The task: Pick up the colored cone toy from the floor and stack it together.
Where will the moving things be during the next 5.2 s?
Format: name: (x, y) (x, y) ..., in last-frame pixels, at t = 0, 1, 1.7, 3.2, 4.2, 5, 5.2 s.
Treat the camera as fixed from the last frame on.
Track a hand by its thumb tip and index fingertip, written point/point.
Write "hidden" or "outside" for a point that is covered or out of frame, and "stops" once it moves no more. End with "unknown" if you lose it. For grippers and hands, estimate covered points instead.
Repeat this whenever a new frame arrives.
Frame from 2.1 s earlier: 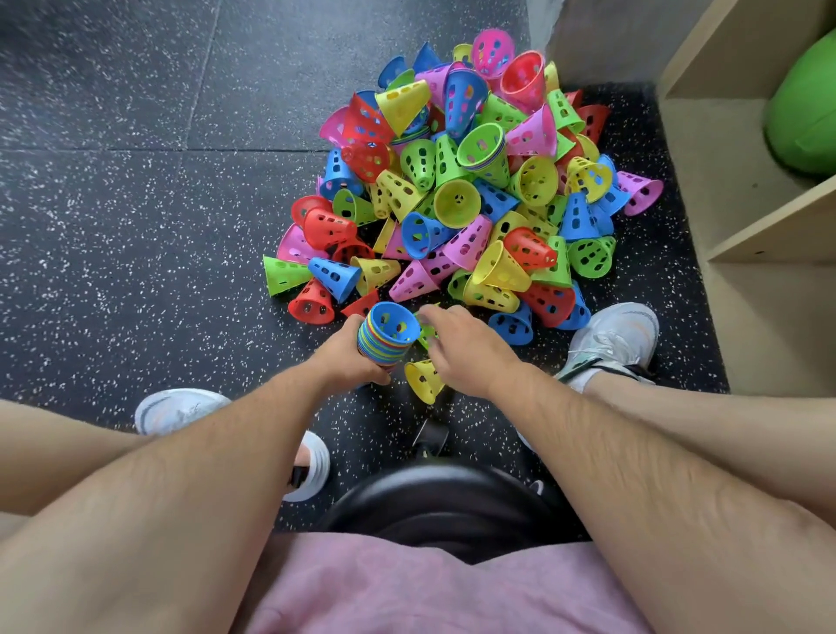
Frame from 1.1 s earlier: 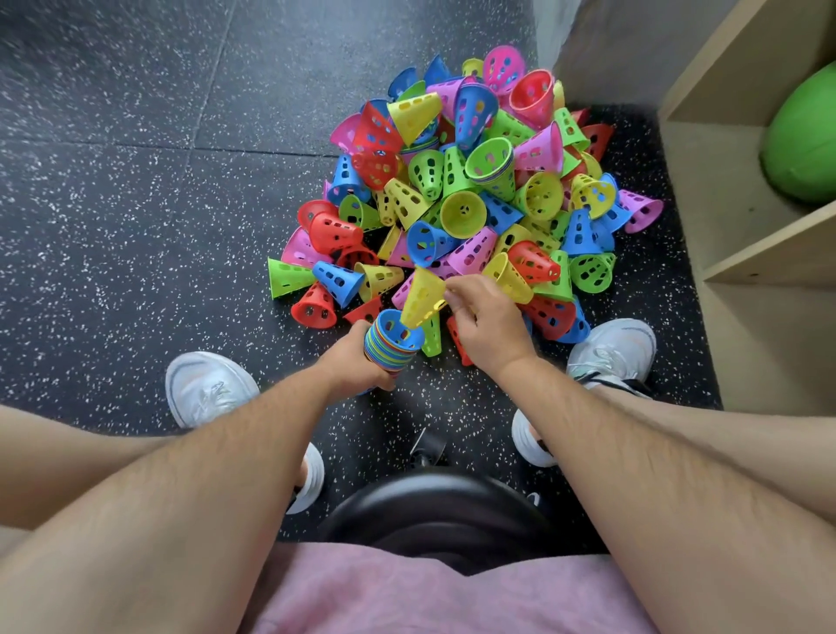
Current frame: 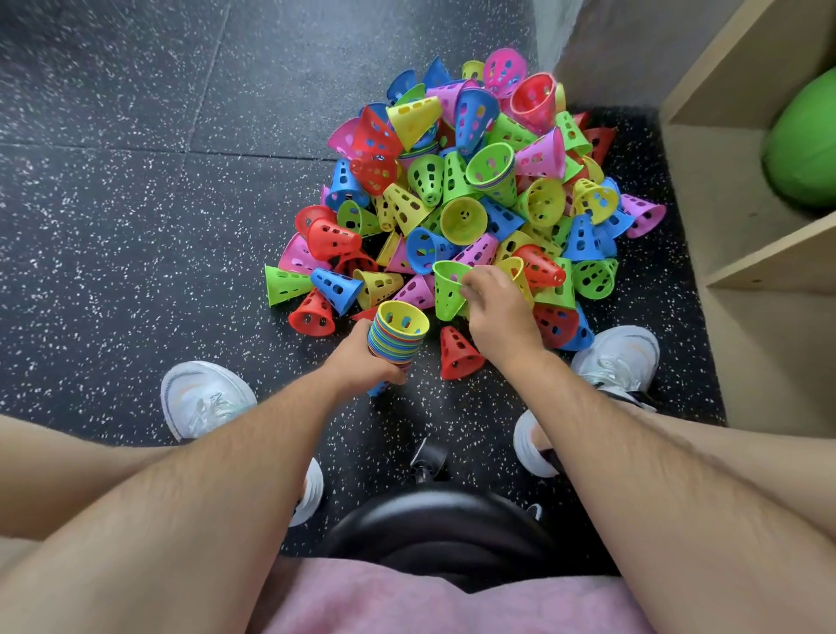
tall stack of multicolored cones: (393, 339) (411, 343) (399, 343) (464, 324) (480, 300) (482, 302) (466, 320)
green cone: (451, 288) (425, 324) (411, 324) hidden hidden hidden hidden
red cone: (458, 354) (464, 354) (452, 299) hidden hidden hidden hidden
yellow cone: (515, 276) (515, 276) (515, 276) (491, 299) (499, 276) hidden hidden
red cone: (539, 267) (539, 267) (539, 267) (539, 267) (559, 239) (499, 279) (483, 298)
left hand: (406, 383)/(385, 340) (418, 385)/(399, 341) (405, 387)/(388, 344) (473, 367)/(453, 321) (490, 342)/(468, 295) (491, 347)/(470, 301) (474, 364)/(452, 319)
right hand: (470, 289)/(464, 285) (462, 346)/(464, 341) (473, 294)/(468, 282) (505, 296)/(501, 292) (550, 241)/(573, 208) (534, 286)/(536, 261) (524, 322)/(518, 316)

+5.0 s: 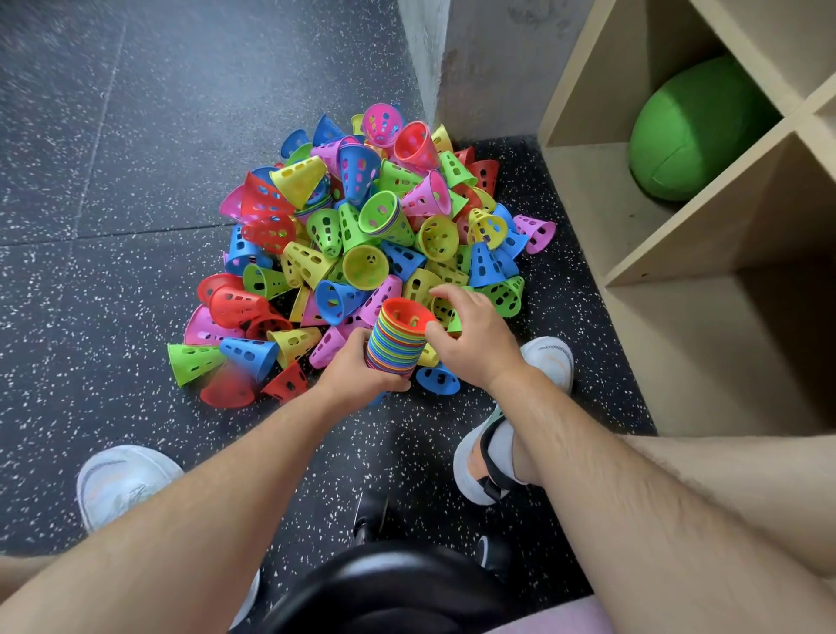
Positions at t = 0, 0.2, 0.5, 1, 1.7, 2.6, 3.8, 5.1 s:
tall stack of multicolored cones: (393, 344) (382, 363) (369, 373) (370, 373) (365, 374) (397, 357) (420, 344) (416, 367)
red cone: (406, 318) (395, 338) (381, 348) (384, 348) (376, 350) hidden hidden hidden
yellow cone: (427, 353) (427, 353) (413, 341) (411, 338) (415, 320) (410, 332) (431, 323) hidden
green cone: (469, 308) (469, 308) (469, 308) (469, 308) (469, 308) (460, 313) (490, 284) (424, 338)
left hand: (408, 387)/(383, 344) (396, 407)/(370, 365) (383, 417)/(357, 374) (382, 415)/(358, 372) (380, 418)/(353, 376) (408, 400)/(385, 354) (427, 392)/(407, 346) (446, 359)/(428, 318)
right hand: (432, 322)/(431, 297) (434, 356)/(429, 351) (414, 362)/(414, 320) (408, 358)/(413, 324) (413, 327)/(437, 281) (438, 313)/(450, 294) (487, 282)/(499, 264) (476, 334)/(500, 332)

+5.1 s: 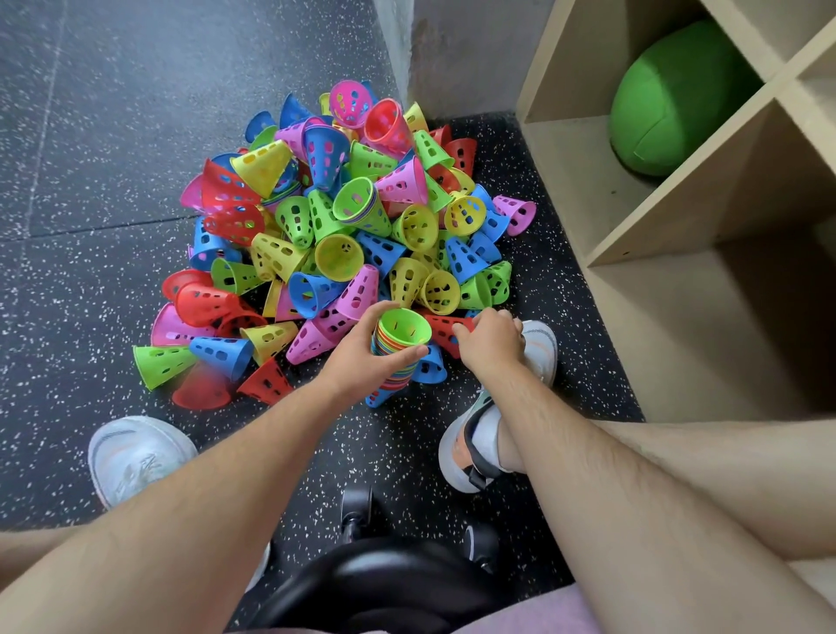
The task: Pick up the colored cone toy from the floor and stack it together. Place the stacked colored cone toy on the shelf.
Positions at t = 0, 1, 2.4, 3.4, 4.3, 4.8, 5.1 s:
tall stack of multicolored cones: (395, 359) (404, 357) (403, 355) (403, 354) (384, 353) (396, 238) outside
red cone: (447, 332) (422, 310) (406, 325) hidden hidden hidden hidden
blue cone: (428, 366) (428, 366) (424, 310) (416, 321) hidden hidden hidden
blue cone: hidden hidden hidden (466, 317) (392, 315) hidden hidden
left hand: (425, 350)/(405, 309) (445, 346)/(412, 297) (441, 348)/(401, 288) (437, 347)/(411, 298) (406, 395)/(378, 340) (419, 295)/(398, 240) outside
right hand: (457, 321)/(482, 319) (449, 304)/(441, 305) (447, 310)/(446, 308) (500, 339)/(484, 308) (405, 343)/(395, 314) (427, 232)/(404, 171) unknown

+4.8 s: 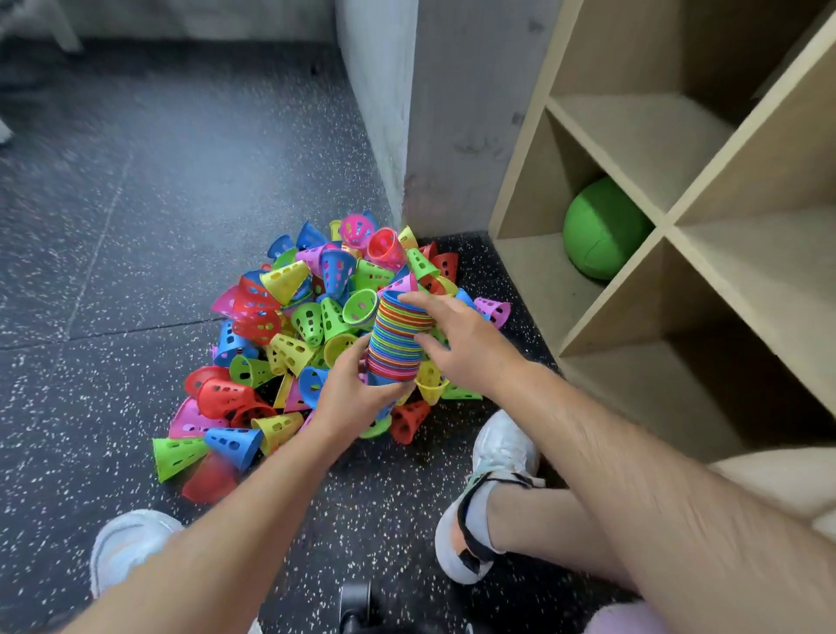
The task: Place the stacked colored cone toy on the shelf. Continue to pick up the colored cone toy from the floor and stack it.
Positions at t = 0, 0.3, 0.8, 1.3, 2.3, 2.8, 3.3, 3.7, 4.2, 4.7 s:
tall stack of multicolored cones: (396, 341) outside hidden outside hidden hidden hidden hidden hidden hidden
short stack of cones with green outside: (361, 310) (361, 310) (361, 310) (361, 310) (361, 310) (361, 310) (361, 310) (366, 299) (320, 249) (136, 372)
left hand: (414, 386)/(397, 342) (530, 75)/outside unknown
right hand: (420, 336)/(402, 294) (581, 35)/outside unknown

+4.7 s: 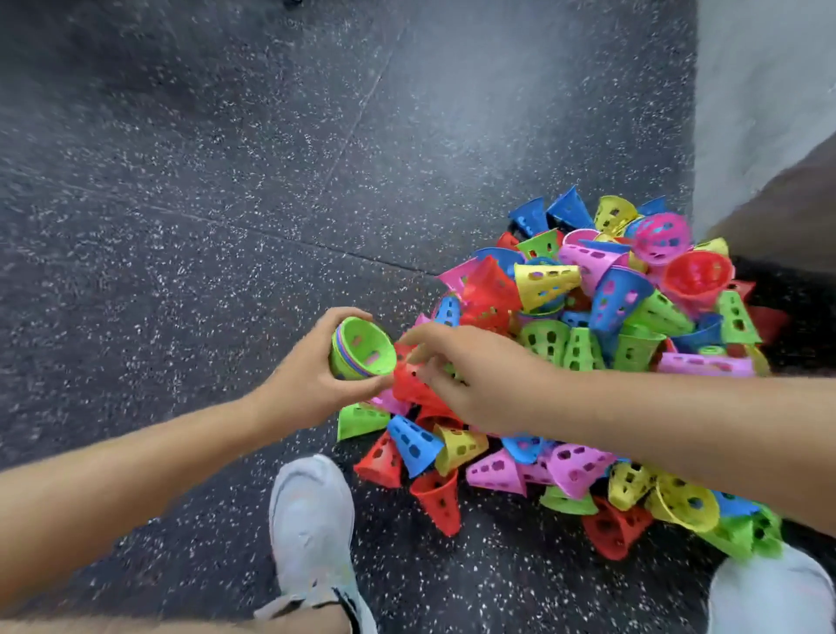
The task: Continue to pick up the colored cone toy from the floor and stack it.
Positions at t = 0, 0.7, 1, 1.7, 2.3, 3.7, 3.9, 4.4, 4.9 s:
short stack of cones with green outside: (359, 350) (289, 416) (310, 406) (313, 393) (324, 391) (290, 394) (335, 388) (351, 404) (360, 404)
green cone: (362, 421) (341, 397) (352, 357) (314, 386) (326, 386) hidden hidden hidden hidden
pink cone: (389, 400) (389, 400) (389, 400) (369, 383) (379, 347) (294, 380) (340, 378) hidden hidden
red cone: (380, 461) (380, 461) (380, 461) (380, 461) (380, 461) (361, 367) (346, 344) (358, 396) (367, 396)
left hand: (399, 388)/(373, 325) (317, 440)/(289, 396) (335, 431)/(309, 384) (343, 411)/(311, 365) (350, 411)/(325, 368) (321, 402)/(284, 370) (362, 410)/(331, 363) (377, 430)/(355, 382) (381, 430)/(364, 382)
right hand: (418, 365)/(400, 344) (353, 418)/(353, 409) (361, 372)/(367, 371) (366, 374)/(359, 356) (377, 357)/(380, 358) (364, 373)/(372, 378) (359, 359)/(362, 354) (417, 398)/(411, 383) (390, 388)/(413, 362)

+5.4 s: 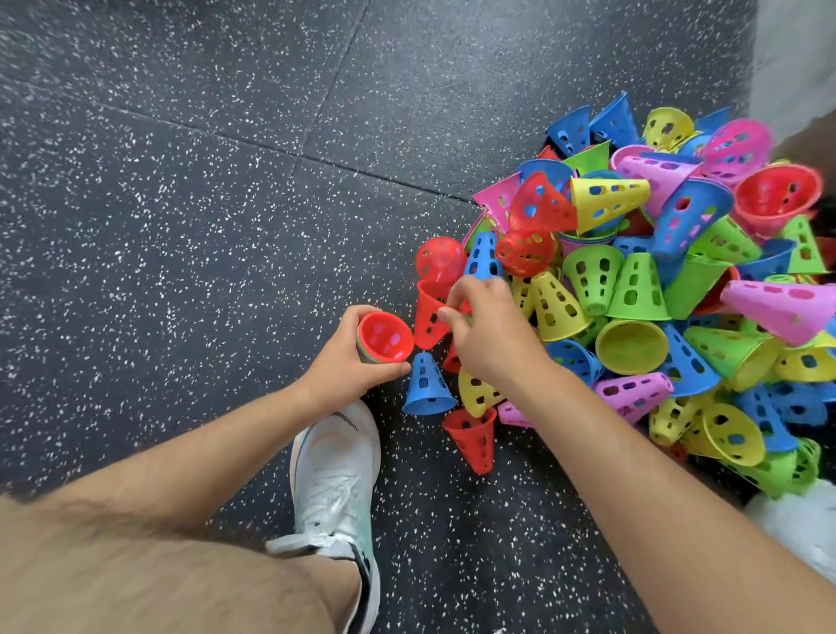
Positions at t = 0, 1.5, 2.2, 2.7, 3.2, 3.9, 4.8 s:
short stack of cones with green outside: (381, 342) (368, 321) (385, 374) (379, 362) (422, 376) (420, 406) (416, 393)
red cone: (432, 311) (371, 314) hidden hidden hidden hidden hidden
red cone: (440, 259) (392, 286) (392, 368) (384, 356) hidden hidden hidden
blue cone: (427, 387) (427, 387) (431, 386) (464, 333) (430, 367) (425, 396) hidden
red cone: (472, 438) (472, 438) (472, 438) (472, 438) (472, 438) (479, 437) (423, 384)
left hand: (405, 371)/(384, 321) (395, 349)/(373, 299) (409, 411)/(391, 349) (407, 399)/(386, 335) (440, 414)/(431, 352) (436, 442)/(432, 376) (436, 431)/(427, 370)
right hand: (442, 310)/(451, 309) (418, 286)/(402, 266) (443, 421)/(431, 401) (432, 362)/(474, 328) (427, 393)/(450, 337) (486, 441)/(488, 435) (463, 381)/(463, 364)

